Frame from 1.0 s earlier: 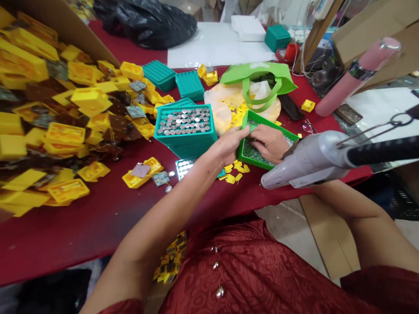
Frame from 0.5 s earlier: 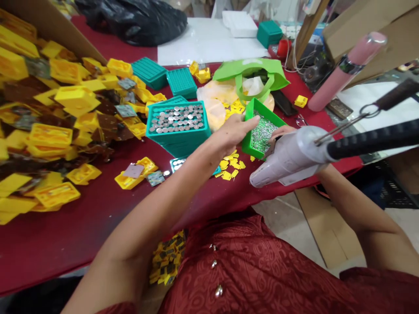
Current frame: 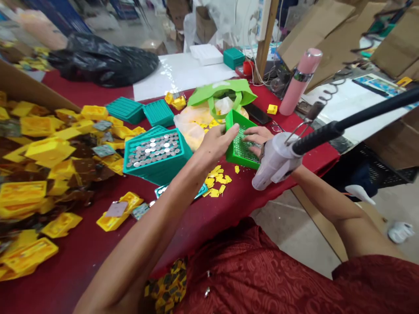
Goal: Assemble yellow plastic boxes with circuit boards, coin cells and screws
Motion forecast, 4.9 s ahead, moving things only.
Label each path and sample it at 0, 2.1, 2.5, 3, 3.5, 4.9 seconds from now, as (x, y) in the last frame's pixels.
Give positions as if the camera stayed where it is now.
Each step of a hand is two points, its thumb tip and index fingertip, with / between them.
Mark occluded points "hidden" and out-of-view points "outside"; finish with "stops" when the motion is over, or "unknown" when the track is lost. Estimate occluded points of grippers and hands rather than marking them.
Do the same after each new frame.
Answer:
green screw tray: (244, 141) (249, 159) (247, 153) (250, 154) stops
yellow plastic box: (110, 222) (110, 222) (110, 222) (110, 222) (110, 222) (119, 214)
left hand: (237, 126)/(237, 139) (230, 180)/(229, 189) (235, 183)/(233, 194) (224, 180)/(226, 186) (237, 187)/(227, 180) (132, 218)/(110, 205)
right hand: (239, 155)/(237, 145) (252, 133)/(255, 127) (247, 126)/(246, 125) unknown

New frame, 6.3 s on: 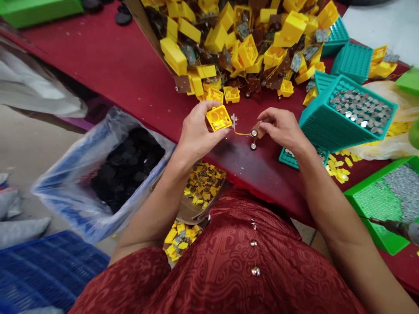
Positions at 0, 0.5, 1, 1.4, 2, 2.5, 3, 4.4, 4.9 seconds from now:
yellow plastic box: (219, 118) (211, 127) (220, 152) (229, 155) (246, 179) (287, 180) (293, 184) (298, 180) (301, 184)
yellow plastic box with brown board: (259, 129) (267, 121) stops
small wired circuit board: (234, 121) (224, 132) (231, 151) (236, 156) (257, 178) (291, 172) (296, 179) (277, 162) (281, 165)
left hand: (230, 131)/(223, 105) (221, 138)/(214, 117) (225, 144)/(222, 143) (236, 147)/(232, 156) (247, 167)/(250, 183) (284, 176)/(289, 171) (286, 170)/(295, 182) (302, 184)/(290, 172) (309, 187)/(293, 178)
right hand: (260, 127)/(255, 123) (241, 147)/(243, 145) (252, 171)/(250, 166) (251, 169)/(252, 172) (271, 165)/(268, 169) (299, 182)/(295, 181) (310, 184)/(308, 185) (295, 187)/(290, 186) (296, 192)/(290, 188)

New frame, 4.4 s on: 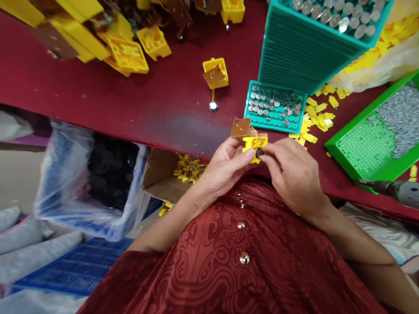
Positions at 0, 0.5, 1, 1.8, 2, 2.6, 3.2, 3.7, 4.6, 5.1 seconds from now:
yellow plastic box: (255, 146) (260, 150) (262, 152) (253, 168) (238, 152) (236, 157) (240, 155) (240, 157) (245, 155) (247, 153)
small wired circuit board: (240, 127) (249, 130) (254, 125) (269, 140) (247, 153) (240, 179) (245, 160) (242, 163) (247, 160) (249, 158)
left hand: (263, 149)/(255, 137) (275, 151)/(260, 143) (284, 155)/(261, 141) (269, 179)/(266, 161) (251, 148)/(246, 141) (246, 159)/(248, 144) (245, 156)/(249, 138) (249, 171)/(248, 141) (256, 174)/(253, 138) (261, 174)/(260, 137)
right hand: (262, 154)/(259, 153) (266, 159)/(259, 155) (295, 157)/(301, 137) (270, 141)/(270, 143) (256, 156)/(243, 159) (255, 191)/(239, 197) (257, 159)/(243, 161) (250, 158)/(246, 165) (258, 154)/(253, 160) (258, 153)/(257, 162)

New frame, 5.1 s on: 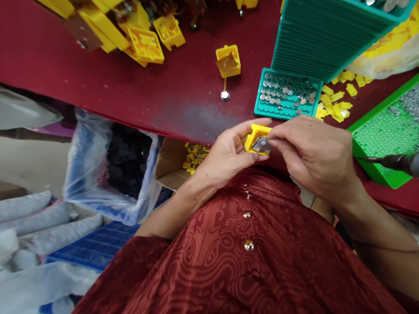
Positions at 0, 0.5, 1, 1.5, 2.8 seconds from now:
yellow plastic box: (259, 140) (259, 141) (264, 144) (271, 144) (300, 154)
small wired circuit board: (261, 144) (260, 143) (265, 145) (272, 145) (300, 154)
left hand: (272, 160)/(272, 124) (268, 140)/(267, 122) (274, 141)/(270, 127) (277, 140)/(279, 126) (316, 151)/(306, 139)
right hand: (270, 138)/(268, 148) (267, 144)/(262, 140) (273, 141)/(266, 140) (282, 142)/(280, 143) (407, 145)/outside

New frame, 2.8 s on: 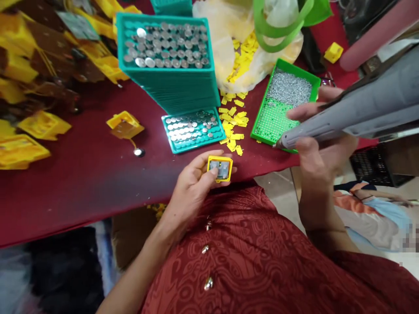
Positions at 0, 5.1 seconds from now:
yellow plastic box: (220, 169) (181, 168)
grey electric screwdriver: (357, 109) (266, 138)
left hand: (225, 163)/(222, 153) (176, 159)/(195, 158)

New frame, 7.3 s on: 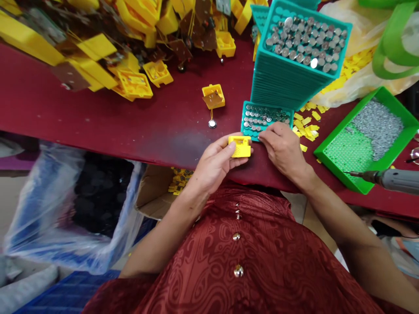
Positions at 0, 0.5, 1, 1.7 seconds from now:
yellow plastic box: (240, 147) (243, 143) (246, 146) (249, 152)
silver coin cell: (259, 137) (246, 143) (258, 145) hidden
left hand: (243, 140)/(245, 136) (250, 146)/(248, 134) stops
right hand: (261, 135)/(259, 142) (249, 143)/(245, 147) (257, 144)/(248, 143) (280, 130)/(282, 130)

